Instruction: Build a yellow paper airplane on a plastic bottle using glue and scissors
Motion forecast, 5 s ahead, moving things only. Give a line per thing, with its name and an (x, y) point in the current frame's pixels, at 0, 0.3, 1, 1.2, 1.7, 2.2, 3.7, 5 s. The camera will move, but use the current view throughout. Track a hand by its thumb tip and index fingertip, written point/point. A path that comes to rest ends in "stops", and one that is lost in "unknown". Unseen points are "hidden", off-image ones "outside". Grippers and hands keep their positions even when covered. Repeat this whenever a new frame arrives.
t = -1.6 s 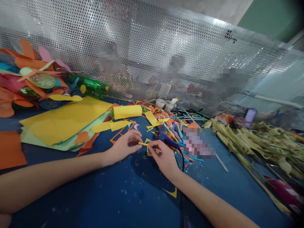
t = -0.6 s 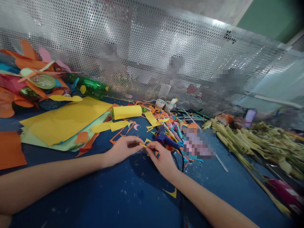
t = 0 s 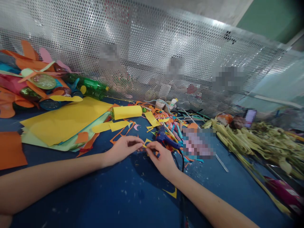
blue hot glue gun: (166, 139) (166, 139) (166, 139) (166, 139) (166, 139) (166, 139) (170, 123) (169, 130)
right hand: (148, 149)/(147, 148) (146, 151)/(146, 152) (149, 149)/(144, 145) (150, 148)/(144, 144) (149, 148)/(145, 147) (147, 150)/(145, 151) (174, 131)/(172, 124) (148, 148)/(146, 149)

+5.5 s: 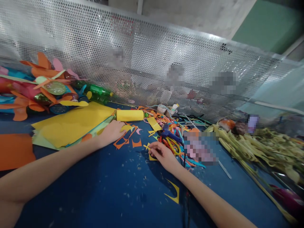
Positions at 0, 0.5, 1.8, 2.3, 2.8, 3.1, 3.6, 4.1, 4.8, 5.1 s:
small yellow paper strip cross: (148, 147) (148, 147) (157, 144) (154, 142) (152, 140) stops
blue hot glue gun: (171, 135) (171, 135) (171, 135) (171, 135) (171, 135) (169, 135) (175, 128) (163, 138) (154, 149) (153, 149)
rounded yellow paper wing piece: (126, 128) (124, 131) (150, 152) (148, 156) (148, 157) (150, 160) (150, 166) stops
left hand: (127, 131)/(127, 128) (127, 127)/(129, 125) (144, 138)/(147, 139) (141, 158)/(150, 155) (146, 163)/(151, 163) (147, 167)/(153, 167) (151, 181)/(153, 169) (152, 191)/(153, 170) (152, 194)/(152, 168) (152, 193)/(151, 168)
right hand: (152, 150)/(150, 148) (153, 150)/(151, 147) (158, 148)/(158, 149) (158, 146)/(156, 144) (165, 140)/(164, 135) (172, 139)/(173, 132) (173, 132)/(178, 129) (162, 146)/(159, 144) (155, 156)/(162, 168) (154, 155)/(165, 169)

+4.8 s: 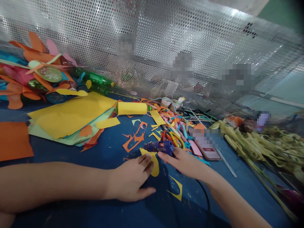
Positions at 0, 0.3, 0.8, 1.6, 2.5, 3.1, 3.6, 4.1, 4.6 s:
blue hot glue gun: (161, 148) (160, 148) (160, 148) (160, 148) (160, 148) (166, 142) (169, 136) (161, 147) (161, 147)
right hand: (159, 154)/(166, 166) (158, 152)/(169, 166) (158, 153)/(170, 167) (158, 153)/(172, 168) (158, 154)/(170, 169) (163, 149)/(165, 157) (166, 141)/(162, 146) (159, 151)/(170, 162) (158, 153)/(165, 161)

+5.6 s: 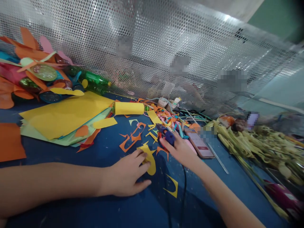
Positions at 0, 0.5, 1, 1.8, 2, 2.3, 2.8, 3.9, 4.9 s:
blue hot glue gun: (167, 135) (157, 136) (160, 136) (159, 138) (160, 136) (160, 135) (155, 131) (151, 126) (153, 126)
long translucent glue stick: (213, 151) (213, 151) (213, 151) (213, 151) (213, 151) (219, 152) (228, 127) (235, 185) (249, 176)
left hand: (150, 182)/(150, 166) (158, 149)/(157, 151) (159, 154)/(158, 143) (158, 148)/(160, 152) (159, 149)/(160, 154) (158, 148)/(159, 153) (153, 141)/(154, 145) (152, 140)/(152, 143) (154, 141)/(153, 143)
right hand: (162, 139)/(162, 137) (159, 147)/(159, 139) (159, 142)/(158, 135) (179, 131)/(176, 134) (210, 135)/(209, 137) (211, 142)/(211, 145) (218, 127)/(218, 126) (188, 153)/(182, 154) (187, 145)/(184, 149)

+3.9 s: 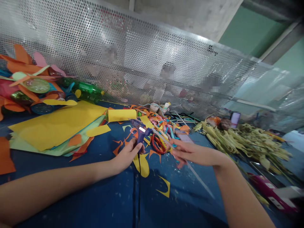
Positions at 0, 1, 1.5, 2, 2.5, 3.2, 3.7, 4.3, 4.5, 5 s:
blue hot glue gun: (142, 130) (142, 130) (144, 134) (144, 134) (144, 135) (145, 136) (145, 136) (145, 135) (145, 135) (146, 138)
long translucent glue stick: (189, 166) (196, 158) (196, 150) (193, 153) (195, 164) (194, 157) (194, 167) (193, 160) (193, 161) (196, 161)
left hand: (142, 143)/(143, 147) (144, 144)/(144, 146) (147, 149)/(145, 148) (147, 151)/(146, 151) (147, 153)/(146, 152) (148, 154)/(146, 154) (147, 153)/(146, 154) (146, 154)/(145, 154) (147, 154)/(146, 153) (148, 156)/(141, 159)
right hand: (172, 152)/(170, 154) (172, 145)/(171, 149) (169, 142)/(164, 142) (164, 141)/(164, 149) (165, 141)/(165, 150) (165, 146)/(166, 154) (162, 144)/(162, 145) (161, 141)/(162, 149) (162, 142)/(163, 150) (163, 144)/(165, 152)

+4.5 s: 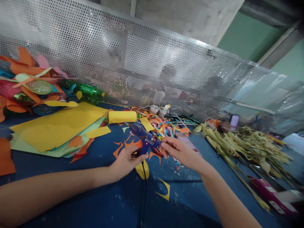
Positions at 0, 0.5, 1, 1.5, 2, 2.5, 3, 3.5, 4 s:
blue hot glue gun: (146, 137) (147, 139) (149, 142) (147, 135) (148, 136) (161, 134) (152, 151) (150, 152) (149, 152)
long translucent glue stick: (193, 163) (195, 163) (202, 164) (186, 164) (190, 172) (203, 160) (202, 141) (198, 142) (198, 143)
left hand: (147, 156)/(146, 155) (148, 158)/(141, 161) (150, 161)/(142, 164) (146, 149)/(146, 150) (147, 152)/(148, 153) (138, 184)/(145, 165) (138, 190)/(141, 168) stops
right hand: (162, 144)/(164, 152) (164, 146)/(165, 154) (166, 150)/(169, 161) (157, 145)/(159, 149) (145, 149)/(141, 145) (155, 139)/(150, 139) (149, 158)/(156, 166) (147, 159)/(159, 168) (147, 159)/(160, 168)

